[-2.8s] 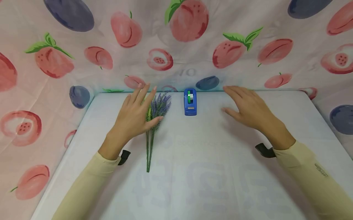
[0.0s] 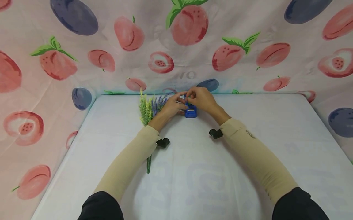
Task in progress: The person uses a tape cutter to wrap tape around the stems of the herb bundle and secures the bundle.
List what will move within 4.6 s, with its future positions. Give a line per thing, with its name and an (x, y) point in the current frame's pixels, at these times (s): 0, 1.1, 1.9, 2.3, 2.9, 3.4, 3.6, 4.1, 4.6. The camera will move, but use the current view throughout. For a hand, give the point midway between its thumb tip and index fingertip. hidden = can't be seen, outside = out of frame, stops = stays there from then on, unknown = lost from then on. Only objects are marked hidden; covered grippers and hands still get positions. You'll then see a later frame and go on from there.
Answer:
right hand: (188, 99) (188, 97) (190, 95) (192, 99) (192, 93) (191, 99) (192, 102) stops

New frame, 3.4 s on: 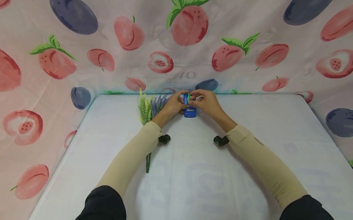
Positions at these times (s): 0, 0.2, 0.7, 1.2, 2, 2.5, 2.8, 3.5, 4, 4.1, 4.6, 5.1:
strip of clear tape: hidden (190, 103) (189, 104) (190, 105) (189, 107) (190, 108) (190, 109) (191, 112) (191, 114) (191, 114) (191, 116) (191, 118)
right hand: (190, 99) (191, 102) (191, 104) (191, 105) (193, 109) (194, 109) (194, 111) (193, 117) (193, 121) (193, 121) (193, 123) (193, 126)

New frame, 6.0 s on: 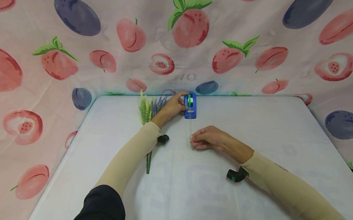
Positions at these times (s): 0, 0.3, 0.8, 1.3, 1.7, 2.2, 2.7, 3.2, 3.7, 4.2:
bundle of purple and yellow-green lavender sprigs: (150, 119) (150, 119) (150, 119) (150, 119) (150, 119) (150, 119) (150, 119) (155, 124) (157, 123) (159, 125)
left hand: (190, 101) (190, 101) (189, 100) (181, 100) (174, 106) (163, 114) (153, 125) (157, 139) (158, 139) (151, 135)
right hand: (192, 138) (193, 141) (192, 146) stops

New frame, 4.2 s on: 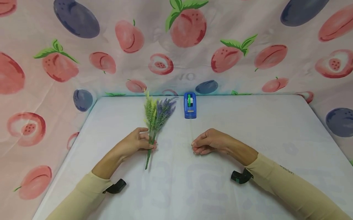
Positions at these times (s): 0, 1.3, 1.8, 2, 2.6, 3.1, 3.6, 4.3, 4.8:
bundle of purple and yellow-green lavender sprigs: (154, 125) (196, 114) (209, 124) (211, 124) (211, 126) (215, 125) (219, 128) (219, 131) (219, 133)
left hand: (151, 135) (179, 130) (188, 134) (189, 135) (190, 138) (192, 139) (190, 136) stops

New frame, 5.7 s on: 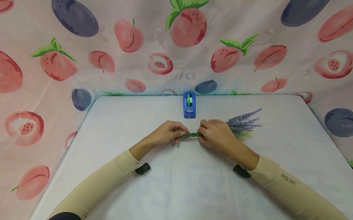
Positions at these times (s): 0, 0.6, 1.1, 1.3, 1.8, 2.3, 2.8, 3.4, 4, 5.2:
bundle of purple and yellow-green lavender sprigs: (218, 130) (216, 130) (215, 131) (215, 130) (215, 129) (216, 127) (215, 127) (216, 126) (217, 127) (215, 122)
left hand: (187, 133) (186, 137) (185, 136) (186, 135) (185, 132) (185, 131) (184, 131) (183, 130) stops
right hand: (200, 134) (201, 133) (200, 133) (201, 132) (200, 130) (200, 129) (201, 129) stops

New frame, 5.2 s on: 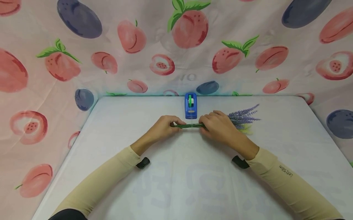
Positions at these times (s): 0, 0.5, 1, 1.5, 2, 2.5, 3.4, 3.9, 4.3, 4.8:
left hand: (184, 128) (185, 127) (184, 125) (183, 123) (184, 122) (184, 123) (182, 120) stops
right hand: (202, 126) (202, 125) (202, 123) (202, 124) (201, 122) (201, 121) (199, 119) stops

